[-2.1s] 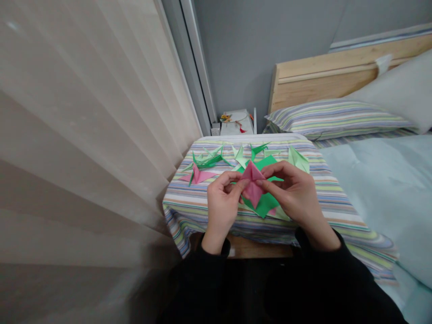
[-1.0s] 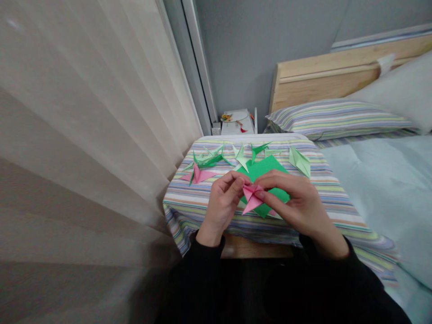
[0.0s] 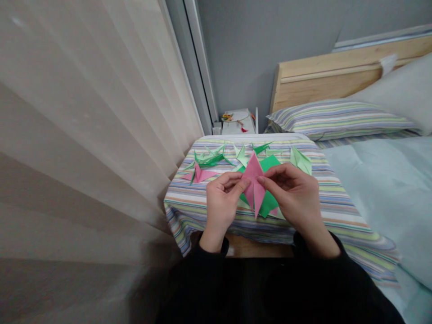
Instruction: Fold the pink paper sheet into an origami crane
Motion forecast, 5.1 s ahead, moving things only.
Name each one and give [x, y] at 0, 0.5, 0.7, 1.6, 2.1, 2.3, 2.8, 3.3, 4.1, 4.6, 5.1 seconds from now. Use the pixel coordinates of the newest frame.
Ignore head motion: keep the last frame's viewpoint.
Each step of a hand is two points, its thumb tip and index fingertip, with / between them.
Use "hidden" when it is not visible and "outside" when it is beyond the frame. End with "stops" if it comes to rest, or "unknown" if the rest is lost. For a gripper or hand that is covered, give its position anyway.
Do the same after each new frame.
folded pink origami paper: [254, 183] [252, 183] [256, 186] [257, 190] [261, 164] [262, 166] [253, 177] [252, 177] [250, 173] [255, 175] [254, 170]
left hand: [254, 178]/[246, 177] [261, 183]/[257, 184] [261, 183]/[256, 184] [251, 180]/[243, 189] [260, 179]/[250, 183] [267, 186]/[255, 188] [253, 178]/[247, 190] [254, 179]/[251, 186] [243, 173]/[242, 176] [252, 175]/[247, 176] [259, 181]/[261, 178]
right hand: [256, 177]/[265, 179] [257, 178]/[262, 182] [258, 182]/[262, 188] [266, 171]/[269, 185] [257, 175]/[262, 184] [263, 171]/[268, 181] [252, 182]/[256, 189] [252, 181]/[255, 187] [260, 174]/[262, 180] [257, 180]/[260, 182] [259, 184]/[258, 187]

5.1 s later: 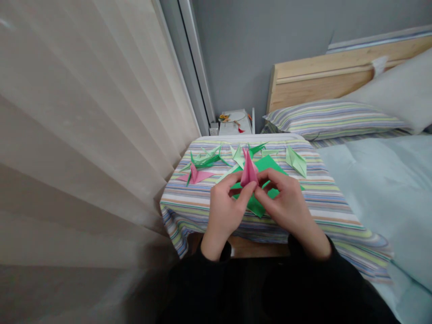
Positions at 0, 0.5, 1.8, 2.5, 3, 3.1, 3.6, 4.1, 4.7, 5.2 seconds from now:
folded pink origami paper: [249, 171] [249, 184] [255, 181] [256, 186] [249, 194] [253, 197] [254, 197] [247, 194] [248, 185] [248, 187]
left hand: [254, 182]/[256, 179] [239, 178]/[251, 175] [260, 189]/[256, 176] [255, 181]/[248, 174] [247, 176]/[248, 187] [247, 176]/[249, 188] [245, 175]/[245, 188] [233, 172]/[232, 181] [251, 181]/[250, 181] [244, 176]/[240, 189]
right hand: [254, 185]/[253, 187] [264, 178]/[252, 181] [254, 184]/[260, 190] [254, 184]/[258, 181] [247, 186]/[250, 188] [247, 183]/[251, 190] [246, 184]/[249, 195] [242, 193]/[247, 199] [248, 181]/[252, 191] [247, 180]/[252, 193]

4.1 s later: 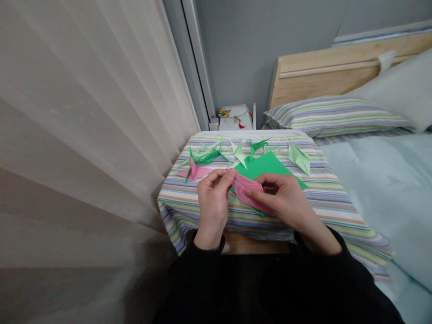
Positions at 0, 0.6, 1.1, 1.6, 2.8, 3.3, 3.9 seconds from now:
folded pink origami paper: [249, 192] [251, 182] [250, 185] [250, 173] [255, 175] [257, 188] [254, 160]
left hand: [235, 168]/[233, 177] [254, 178]/[253, 178] [246, 172]/[241, 186] [250, 175]/[247, 180] [260, 171]/[255, 173] [261, 189]/[246, 182] [264, 158]/[254, 161]
right hand: [244, 191]/[249, 196] [251, 178]/[254, 188] [249, 177]/[254, 191] [245, 187]/[247, 191] [260, 176]/[265, 177] [263, 191]/[271, 186] [260, 159]/[266, 157]

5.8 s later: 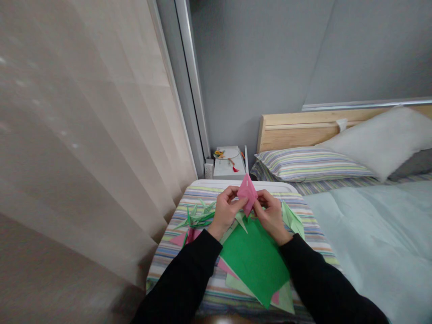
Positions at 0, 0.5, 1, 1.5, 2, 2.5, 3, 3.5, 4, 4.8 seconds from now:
left hand: [250, 198]/[244, 193] [249, 193]/[243, 188] [252, 197]/[244, 192] [242, 193]/[239, 189] [241, 192]/[239, 192] [243, 194]/[240, 192] [241, 190]/[238, 192] [239, 187]/[232, 186] [241, 190]/[236, 186] [242, 191]/[238, 188]
right hand: [250, 197]/[252, 202] [251, 195]/[255, 188] [247, 198]/[247, 197] [254, 194]/[254, 194] [249, 197]/[250, 196] [254, 198]/[253, 196] [254, 194]/[255, 197] [256, 191]/[261, 187] [253, 195]/[256, 195] [250, 197]/[253, 198]

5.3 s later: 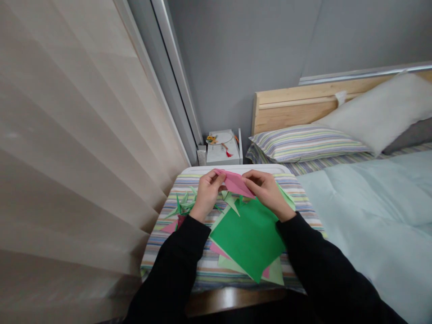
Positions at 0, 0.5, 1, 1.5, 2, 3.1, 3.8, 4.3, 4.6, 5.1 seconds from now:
left hand: [228, 173]/[227, 177] [235, 178]/[230, 181] [236, 180]/[236, 180] [239, 180]/[236, 179] [238, 181]/[231, 174] [236, 185]/[238, 181] [238, 182]/[236, 180] [236, 180]/[235, 178] [238, 183]/[236, 179] [238, 182]/[238, 181]
right hand: [241, 179]/[241, 185] [244, 177]/[246, 180] [235, 184]/[240, 183] [235, 182]/[240, 178] [242, 177]/[249, 170] [242, 183]/[240, 181] [242, 184]/[240, 181] [241, 180]/[243, 181] [241, 179]/[246, 180] [242, 179]/[245, 178]

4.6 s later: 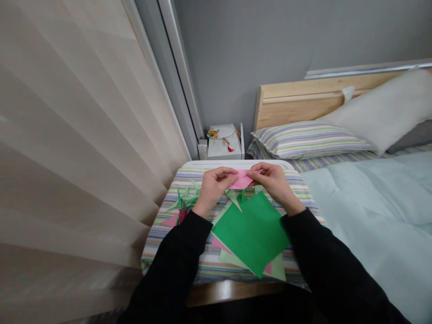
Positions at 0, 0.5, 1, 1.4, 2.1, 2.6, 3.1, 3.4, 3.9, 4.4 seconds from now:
folded pink origami paper: [242, 179] [240, 182] [242, 182] [243, 181] [242, 185] [242, 177] [236, 170] [235, 162] [240, 165] [237, 170]
left hand: [241, 177]/[240, 174] [242, 177]/[241, 175] [245, 180]/[244, 174] [244, 177]/[246, 173] [247, 182]/[245, 179] [242, 176]/[236, 173] [242, 176]/[227, 159] [233, 168]/[224, 169] [232, 167]/[230, 168] [239, 174]/[236, 176]
right hand: [246, 174]/[250, 175] [247, 173]/[249, 173] [250, 167]/[251, 173] [246, 171]/[249, 174] [245, 173]/[246, 174] [241, 177]/[244, 170] [242, 177]/[244, 175] [246, 174]/[249, 159] [246, 173]/[249, 173] [242, 178]/[243, 172]

